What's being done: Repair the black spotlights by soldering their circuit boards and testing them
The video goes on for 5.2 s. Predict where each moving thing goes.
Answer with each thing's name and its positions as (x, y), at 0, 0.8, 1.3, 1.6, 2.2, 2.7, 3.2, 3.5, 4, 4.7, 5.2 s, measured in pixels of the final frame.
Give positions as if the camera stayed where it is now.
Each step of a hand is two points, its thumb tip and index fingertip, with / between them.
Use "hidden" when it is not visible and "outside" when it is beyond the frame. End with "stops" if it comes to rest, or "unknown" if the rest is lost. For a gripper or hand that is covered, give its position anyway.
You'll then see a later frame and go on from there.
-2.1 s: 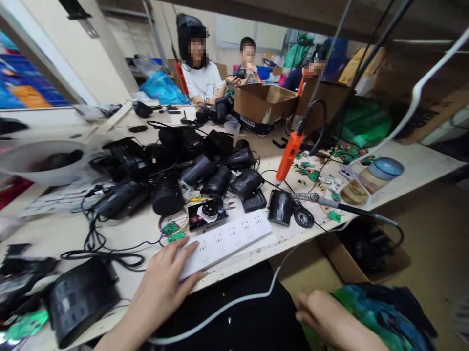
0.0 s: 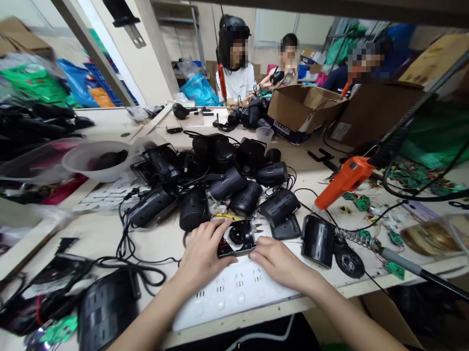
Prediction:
white power strip: (231, 293) (231, 293) (233, 293) (239, 288) stops
opened black spotlight housing with wiring: (237, 238) (231, 222) (229, 229) (235, 235) (228, 241) (227, 239) (228, 241) (226, 242) (230, 243) (233, 238) (233, 238)
black power cord with plug: (127, 239) (127, 239) (127, 239) (127, 239) (127, 239) (127, 239) (127, 239) (127, 239) (127, 239) (101, 243) (194, 281)
left hand: (230, 251)/(230, 220) (226, 232)/(225, 206) (228, 248)/(217, 210) (234, 249)/(219, 222) (195, 267)/(191, 249) (182, 262)/(192, 251) (202, 259)/(200, 236) (195, 256)/(200, 230) (82, 226)/(86, 220) (75, 216)/(66, 211) (190, 290)/(195, 288)
right hand: (254, 253)/(255, 265) (243, 254)/(243, 242) (252, 296)/(249, 256) (246, 260)/(242, 265) (238, 252)/(234, 254) (240, 240)/(236, 243) (238, 231)/(236, 236) (240, 237)/(237, 242) (234, 246)/(237, 248) (242, 261)/(243, 261) (205, 291)/(197, 282)

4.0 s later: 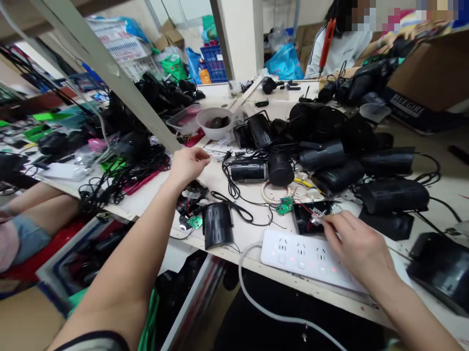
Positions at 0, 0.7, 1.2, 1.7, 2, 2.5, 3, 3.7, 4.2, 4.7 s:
white power strip: (319, 259) (319, 259) (319, 259) (319, 259) (343, 258) (341, 257) (344, 262) (332, 263) (341, 263) (336, 256)
black power cord with plug: (232, 185) (220, 177) (289, 231) (273, 239) (263, 239) (260, 237) (260, 237) (259, 237) (264, 238) (259, 234)
left hand: (210, 162)/(211, 159) (208, 154)/(203, 149) (293, 236)/(293, 237) (270, 255)/(270, 251) (277, 267)/(274, 234) (277, 265)/(273, 230) (276, 263)/(270, 230) (272, 264)/(271, 231) (273, 262)/(270, 231) (263, 218)/(257, 217)
right hand: (327, 220)/(326, 223) (351, 236)/(349, 236) (311, 243)/(301, 232) (295, 238)/(285, 236) (287, 247)/(278, 247) (283, 252)/(276, 246) (281, 247)/(283, 248) (285, 245)/(282, 251) (300, 238)/(287, 233) (268, 239)/(273, 234)

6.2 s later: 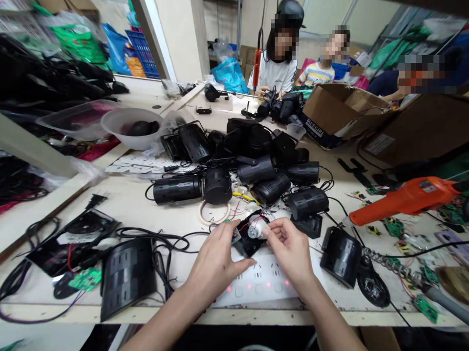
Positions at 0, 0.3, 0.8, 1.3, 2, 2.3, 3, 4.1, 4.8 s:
left hand: (248, 256)/(241, 222) (251, 258)/(240, 218) (254, 256)/(242, 220) (255, 258)/(242, 222) (256, 258)/(243, 221) (259, 257)/(243, 217) (259, 253)/(240, 219) (256, 259)/(248, 222) (260, 261)/(259, 218)
right hand: (266, 229)/(268, 230) (268, 227)/(269, 228) (266, 229)/(267, 233) (267, 231)/(267, 234) (267, 229)/(267, 233) (267, 230)/(269, 236) (266, 227)/(264, 233) (267, 233)/(259, 235) (279, 237)/(264, 231)

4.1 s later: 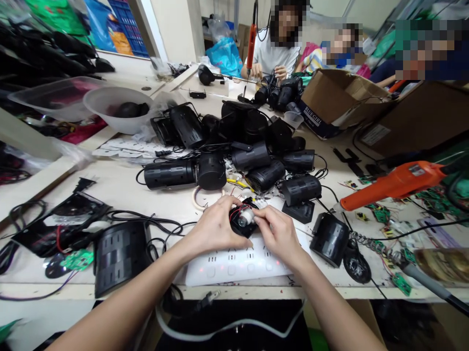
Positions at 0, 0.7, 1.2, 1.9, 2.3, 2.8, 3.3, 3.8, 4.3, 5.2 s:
opened black spotlight housing with wiring: (243, 218) (248, 222) (248, 216) (247, 218) (248, 220) (252, 215) (250, 218) (251, 215) (251, 214) (255, 213)
black power cord with plug: (180, 300) (180, 300) (180, 300) (180, 300) (180, 300) (227, 295) (277, 296) (272, 298) (271, 297) hidden
left hand: (249, 242)/(242, 208) (252, 243)/(253, 204) (252, 239)/(248, 206) (202, 232)/(218, 214) (218, 229)/(220, 226) (252, 244)/(235, 247) (223, 219)/(221, 209) (239, 223)/(242, 211) (238, 224)/(237, 206) (241, 217)/(241, 212)
right hand: (259, 218)/(252, 220) (271, 221)/(257, 215) (261, 217)/(257, 225) (261, 220)/(257, 225) (267, 224)/(261, 219) (245, 232)/(235, 239) (257, 230)/(256, 238) (260, 227)/(251, 223) (249, 227)/(246, 225) (256, 236)/(250, 241)

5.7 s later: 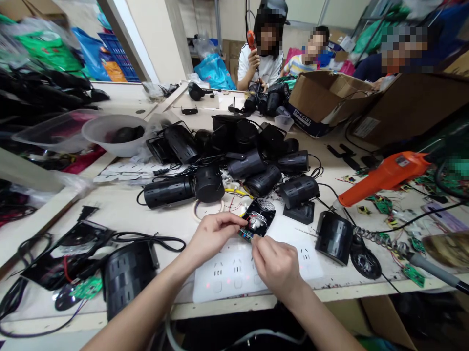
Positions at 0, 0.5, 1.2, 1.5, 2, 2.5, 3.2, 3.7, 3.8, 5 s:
black power cord with plug: hidden hidden (280, 299) (274, 295) (271, 247) (285, 301) hidden hidden hidden (281, 296)
left hand: (239, 227)/(246, 224) (236, 231)/(255, 224) (241, 235)/(246, 232) (243, 234)/(247, 233) (240, 237)/(247, 232) (242, 238)/(248, 234) (247, 239)/(250, 241) (250, 238)/(252, 239) (251, 238)/(252, 241) (248, 243)/(250, 246)
right hand: (255, 240)/(253, 250) (258, 234)/(256, 245) (255, 237)/(254, 243) (265, 250)/(260, 232) (276, 250)/(270, 253) (270, 232)/(268, 242) (276, 237)/(271, 245) (273, 239)/(268, 243) (272, 239)/(269, 245) (269, 245)/(268, 250)

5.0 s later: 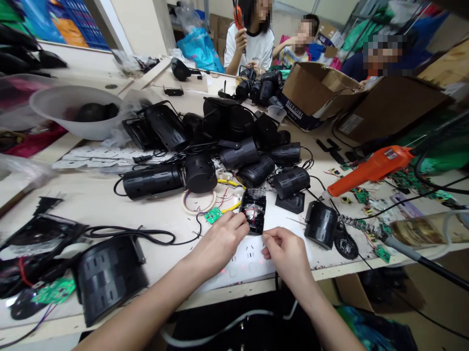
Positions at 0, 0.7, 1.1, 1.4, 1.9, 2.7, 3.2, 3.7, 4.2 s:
opened black spotlight housing with wiring: (253, 211) (253, 211) (251, 210) (252, 212) (249, 202) (249, 204) (249, 205) (251, 204) (253, 205)
black power cord with plug: (278, 281) (275, 289) (267, 287) (260, 262) (264, 273) stops
left hand: (242, 233)/(244, 236) (241, 229)/(244, 235) (241, 229)/(241, 234) (239, 226)/(245, 230) (237, 224)/(246, 224) (239, 227)/(244, 225) (245, 232)/(246, 227) stops
right hand: (263, 234)/(262, 239) (261, 234)/(253, 240) (260, 241)/(251, 231) (255, 242)/(250, 235) (247, 212)/(240, 212) (248, 212)/(243, 214) (252, 209)/(244, 210) (248, 218)/(246, 219) (250, 219)/(252, 223)

